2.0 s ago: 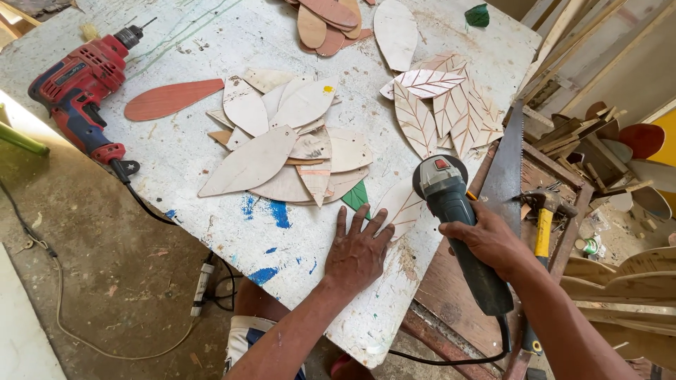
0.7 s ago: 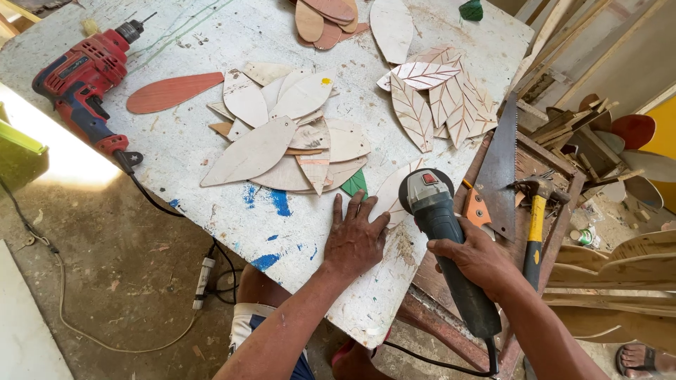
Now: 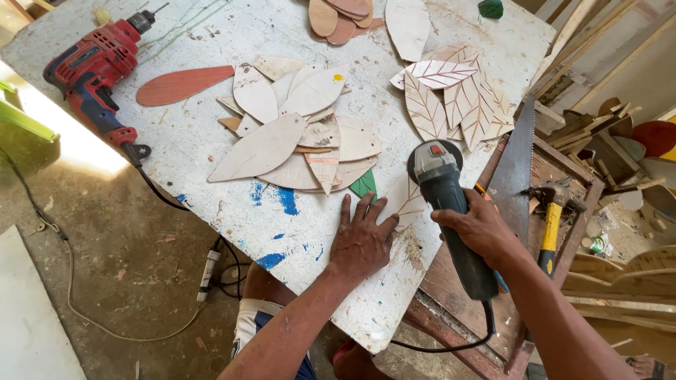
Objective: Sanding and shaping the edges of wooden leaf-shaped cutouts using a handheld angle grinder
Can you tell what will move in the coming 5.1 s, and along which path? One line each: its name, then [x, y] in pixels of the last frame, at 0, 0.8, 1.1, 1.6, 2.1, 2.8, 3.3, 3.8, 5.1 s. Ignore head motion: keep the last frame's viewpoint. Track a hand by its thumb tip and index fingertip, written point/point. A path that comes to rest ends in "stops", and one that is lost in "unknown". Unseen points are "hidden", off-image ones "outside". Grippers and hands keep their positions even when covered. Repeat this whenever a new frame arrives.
angle grinder: [450, 211] [445, 269] [443, 273] [440, 248] [445, 218] [444, 277] [441, 283] [440, 278] [548, 350]
wooden leaf with carved veins: [407, 203] [403, 194] [404, 193] [399, 197] [406, 201] [412, 187] [411, 191] [414, 187] [425, 188]
left hand: [392, 234]/[396, 219] [389, 233]/[383, 226] [389, 233]/[383, 225] [387, 233]/[383, 226] [390, 235]/[383, 229] [387, 233]/[379, 224] [389, 234]/[383, 230] [389, 234]/[384, 230] [434, 212]/[407, 171]
right hand: [434, 215]/[448, 197] [429, 268]/[434, 251] [428, 271]/[431, 257] [423, 247]/[432, 235] [430, 220]/[441, 209] [428, 277]/[435, 262] [423, 282]/[430, 263] [422, 276]/[428, 257] [579, 372]/[514, 343]

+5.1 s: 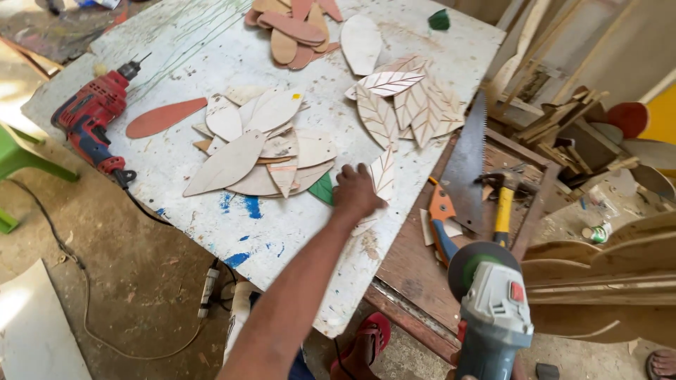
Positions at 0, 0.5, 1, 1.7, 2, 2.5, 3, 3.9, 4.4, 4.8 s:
angle grinder: [492, 322] [434, 329] [368, 338] [342, 366] [348, 361] [359, 358] [372, 361] [378, 363] [364, 364] [373, 364]
wooden leaf with carved veins: [378, 185] [344, 203] [279, 235] [261, 253] [263, 253] [278, 265] [286, 264] [285, 272] [284, 273] [280, 278]
left hand: [388, 205]/[361, 171] [337, 209]/[338, 189] [268, 249]/[247, 227] [253, 271]/[233, 246] [257, 274]/[235, 247] [269, 288]/[246, 258] [277, 281]/[256, 256] [274, 287]/[253, 265] [275, 290]/[252, 266] [269, 294]/[252, 266]

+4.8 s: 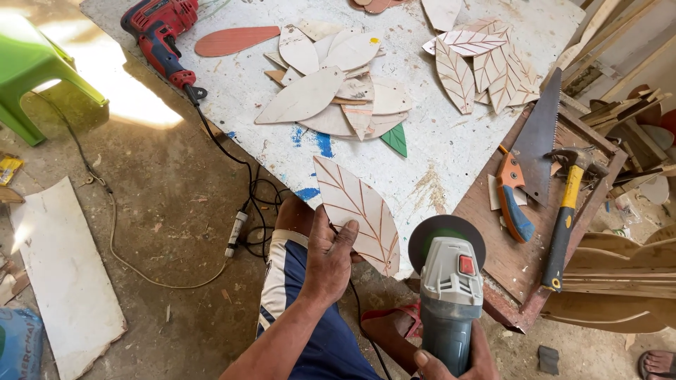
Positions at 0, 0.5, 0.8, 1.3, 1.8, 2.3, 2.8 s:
angle grinder: [450, 304] [434, 309] [445, 302] [434, 309] [441, 301] [435, 306] [435, 304]
right hand: [421, 350]/[447, 311] [410, 358]/[436, 320] [418, 350]/[447, 310] [410, 359]/[441, 319] [415, 348]/[451, 306] [410, 352]/[447, 313] [411, 352]/[442, 308]

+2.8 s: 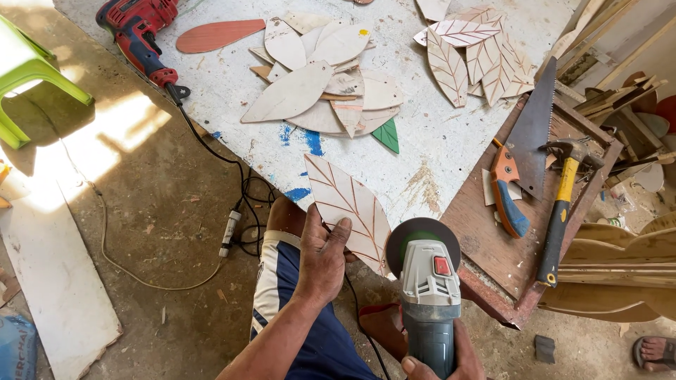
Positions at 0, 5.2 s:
wooden leaf with carved veins: [348, 213] [425, 119]
left hand: [344, 223]/[313, 205] [398, 111]/[397, 107]

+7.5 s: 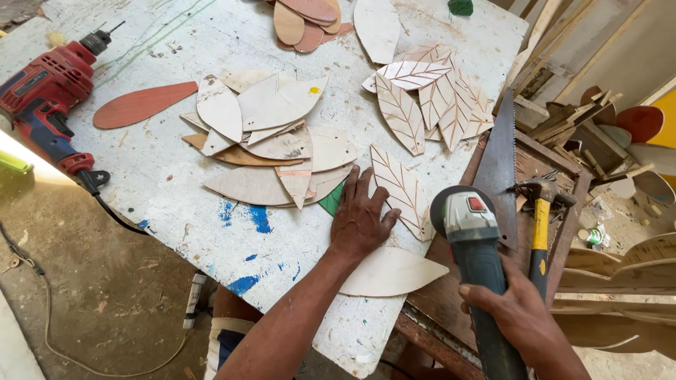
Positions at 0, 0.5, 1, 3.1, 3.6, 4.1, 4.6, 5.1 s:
angle grinder: [477, 272] [492, 271] [482, 223] hidden [499, 358] [462, 355] [469, 346] [463, 337]
wooden leaf with carved veins: [400, 191] [409, 198] [411, 201] [406, 197] [407, 253] [394, 254] [382, 254] [367, 248]
left hand: [396, 213]/[384, 199] [394, 216]/[394, 193] [393, 219]/[395, 197] [402, 162]/[402, 153] [390, 245]/[392, 250] [388, 250]/[393, 262] [373, 252]/[384, 254] [345, 248]/[350, 245]
right hand: [463, 286]/[473, 260] [477, 289]/[481, 266] [463, 230]/[474, 211] unknown

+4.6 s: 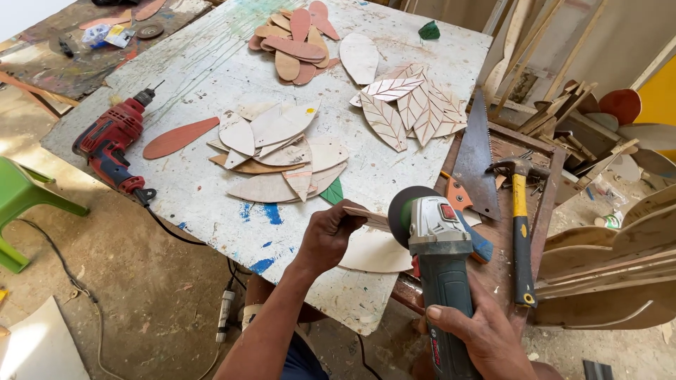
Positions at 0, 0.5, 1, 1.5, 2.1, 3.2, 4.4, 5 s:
angle grinder: [441, 277] [444, 281] [461, 288] [483, 302] [462, 305] [441, 301] [449, 303] [426, 317]
wooden leaf with carved veins: [368, 218] [360, 224] [341, 221] [333, 230] [341, 233] [351, 226] [358, 256] [361, 240]
left hand: [361, 219]/[369, 218] [343, 226]/[346, 222] [307, 223]/[306, 213] [304, 238]/[293, 242] [339, 248]/[341, 228] [353, 243]/[351, 222] [350, 239]/[364, 252] [354, 225]/[369, 247]
right hand: [431, 306]/[431, 261] [437, 300]/[432, 279] [454, 306]/[451, 287] [481, 330]/[487, 300] [465, 338]/[458, 300] [445, 333]/[426, 311] [451, 347]/[424, 317] [434, 370]/[414, 324]

